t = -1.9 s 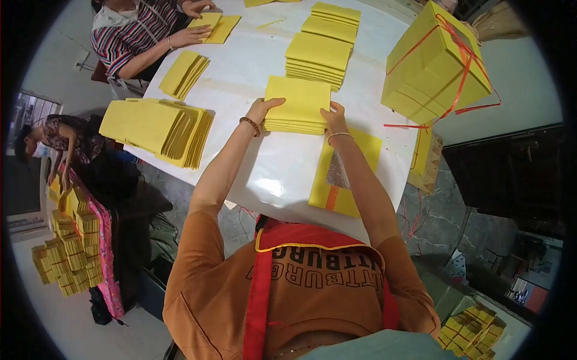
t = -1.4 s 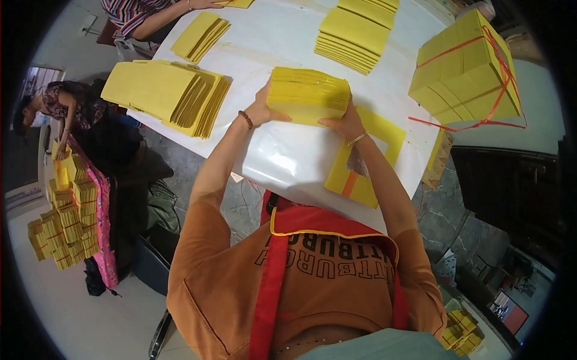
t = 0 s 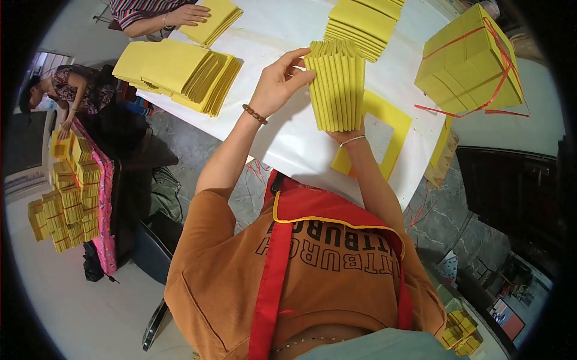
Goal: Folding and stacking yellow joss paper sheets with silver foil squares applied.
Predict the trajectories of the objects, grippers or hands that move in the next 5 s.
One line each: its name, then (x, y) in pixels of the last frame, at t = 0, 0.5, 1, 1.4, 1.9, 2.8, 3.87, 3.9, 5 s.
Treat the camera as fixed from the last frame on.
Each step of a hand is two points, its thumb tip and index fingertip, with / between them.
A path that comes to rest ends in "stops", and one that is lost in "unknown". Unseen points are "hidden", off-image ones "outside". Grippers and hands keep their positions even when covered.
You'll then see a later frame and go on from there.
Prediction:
stack of folded yellow joss paper: (337, 85) (339, 92) (336, 93) (335, 92) (335, 94) (349, 68) (356, 47) (352, 43) outside
left hand: (312, 73)/(308, 54) (318, 76)/(311, 60) (324, 77)/(310, 61) (321, 75)/(316, 51) (320, 77)/(323, 54) (318, 59)/(295, 45) (328, 47)/(319, 34) (324, 44)/(315, 31) outside
right hand: (355, 90)/(334, 81) (354, 96)/(333, 87) (351, 98)/(330, 89) (347, 96)/(327, 87) (346, 97)/(327, 89) (356, 83)/(359, 74) (358, 77)/(372, 60) (356, 76)/(370, 56) (408, 5)/(393, 6)

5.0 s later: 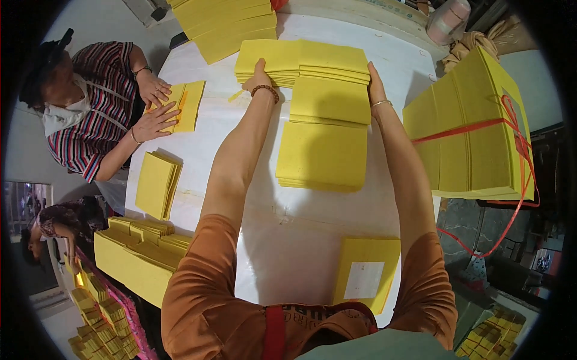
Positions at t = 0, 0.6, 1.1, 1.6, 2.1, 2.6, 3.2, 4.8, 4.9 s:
stack of folded yellow joss paper: (269, 61) (301, 58) (300, 57) (301, 58) (298, 53) stops
stack of folded yellow joss paper: (322, 156) (322, 156) (322, 156) (322, 156) (322, 156) (322, 156) (322, 156) (298, 152) (286, 135)
stack of folded yellow joss paper: (330, 101) (330, 101) (330, 101) (330, 101) (330, 101) (330, 103) (362, 111) stops
stack of folded yellow joss paper: (334, 61) (363, 70) (361, 69) (363, 70) stops
left hand: (263, 58)/(251, 76) (298, 57)/(299, 64) (296, 56)/(297, 60) (297, 57)/(301, 59) (297, 54)/(300, 57) (304, 83)/(305, 101) (343, 94)/(339, 103) (276, 141)/(281, 137) (257, 121)/(265, 118)
right hand: (368, 62)/(349, 68) (389, 69)/(381, 70) (391, 68)/(383, 71) (395, 71)/(388, 73) (373, 96)/(385, 105) (356, 107)/(359, 110) (388, 104)/(378, 106) (332, 153)/(332, 146) (331, 142)/(332, 132)

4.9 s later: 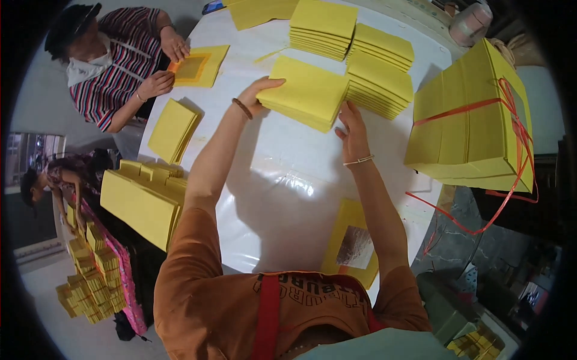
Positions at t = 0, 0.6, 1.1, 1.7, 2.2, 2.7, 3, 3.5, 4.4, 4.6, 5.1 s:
stack of folded yellow joss paper: (304, 93) (314, 65) (313, 65) (316, 61) (316, 61) (316, 61) (316, 61) hidden hidden hidden hidden
pile of flat yellow sheets with silver foil: (355, 247) (355, 247) (355, 247) (355, 247) (355, 247) (355, 247) (355, 247) (358, 250) (359, 277) (361, 283) (362, 299)
left hand: (279, 80)/(287, 80) (297, 52)/(302, 57) (301, 44)/(293, 51) (314, 22)/(312, 23) (311, 20)/(314, 30) (281, 13)/(278, 20) (291, 80)/(289, 72) (315, 235)/(306, 216) (337, 275)/(349, 258) (336, 275)/(349, 256) (332, 275)/(339, 267)
right hand: (344, 107)/(346, 101) (406, 91)/(411, 94) (409, 89)/(418, 90) (386, 55)/(412, 54) (389, 57)/(414, 54) (385, 63)/(415, 48) (376, 180)/(389, 155) (374, 246)/(383, 229) (376, 257)/(383, 246) (364, 262)/(370, 253) (370, 258)/(371, 251)

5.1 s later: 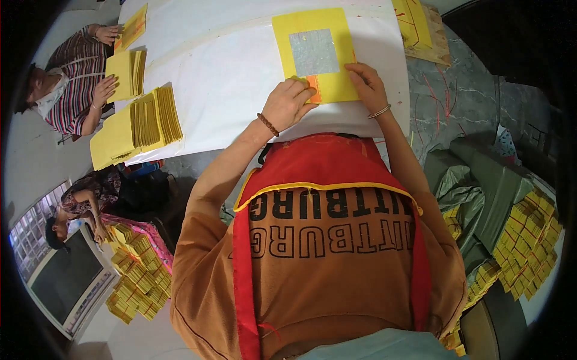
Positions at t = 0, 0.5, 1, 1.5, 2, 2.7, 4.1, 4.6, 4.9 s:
thin bunch of yellow joss sheets: (316, 54) (315, 62) (317, 65) (319, 65) (314, 58) (314, 55) (313, 49) (314, 48) (308, 37)
left hand: (314, 105)/(315, 91) (307, 85)/(307, 85) (304, 83)/(306, 85) (308, 89)/(309, 84) (289, 91)/(305, 82) (286, 57)/(279, 67) (331, 86)/(327, 55) (323, 79)/(329, 56) (312, 64)/(319, 47)
right hand: (352, 75)/(348, 67) (369, 62)/(349, 67) (369, 63)/(349, 66) (350, 76)/(349, 69) (352, 83)/(347, 70) (337, 59)/(352, 34) (319, 87)/(324, 62) (338, 69)/(339, 50) (384, 47)/(379, 38)

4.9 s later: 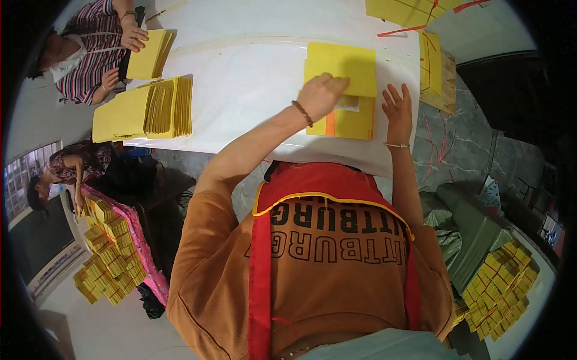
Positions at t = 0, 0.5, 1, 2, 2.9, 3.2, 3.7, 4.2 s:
thin bunch of yellow joss sheets: (341, 72) (271, 79) stops
thin bunch of yellow joss sheets: hidden (341, 88) (341, 88) (344, 98) stops
left hand: (334, 95)/(345, 81) (282, 99)/(277, 82) (315, 120)/(318, 109) (318, 110)/(323, 100) (315, 98)/(306, 106) (313, 97)/(309, 96) (337, 118)/(345, 95) (339, 128)/(350, 105)
right hand: (403, 95)/(400, 84) (388, 111)/(386, 102) (358, 122)/(357, 110) (362, 111)/(362, 102) (367, 104)/(368, 104) (364, 101)/(368, 105) (363, 103)/(370, 99) (348, 124)/(355, 102)

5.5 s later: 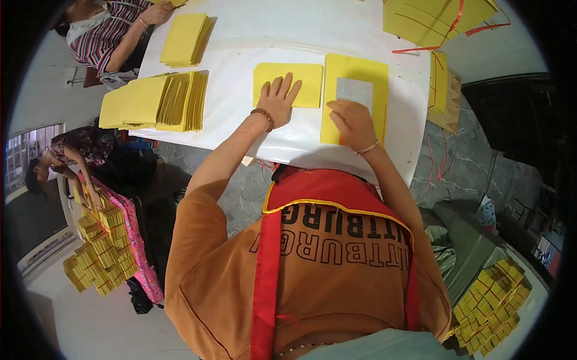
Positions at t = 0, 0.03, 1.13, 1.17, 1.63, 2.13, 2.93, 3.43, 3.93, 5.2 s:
thin bunch of yellow joss sheets: (355, 94) (355, 94) (355, 94) (355, 94) (353, 100) (351, 101) (351, 103) (351, 103) (351, 101) (354, 110)
left hand: (287, 105)/(297, 81) (287, 105)/(297, 81) (339, 144)/(350, 126) (339, 144)/(349, 126) (340, 135)/(342, 127) (336, 122)/(335, 122) (333, 142)/(353, 132) (335, 140)/(347, 129) (339, 134)/(340, 129) (327, 116)/(336, 109)
right hand: (331, 119)/(328, 107) (331, 118)/(328, 106) (383, 123)/(375, 115) (386, 122)/(377, 113) (384, 121)/(375, 114) (378, 129)/(376, 116) (374, 128)/(373, 117) (376, 126)/(374, 117) (383, 121)/(379, 112) (376, 127)/(378, 115)

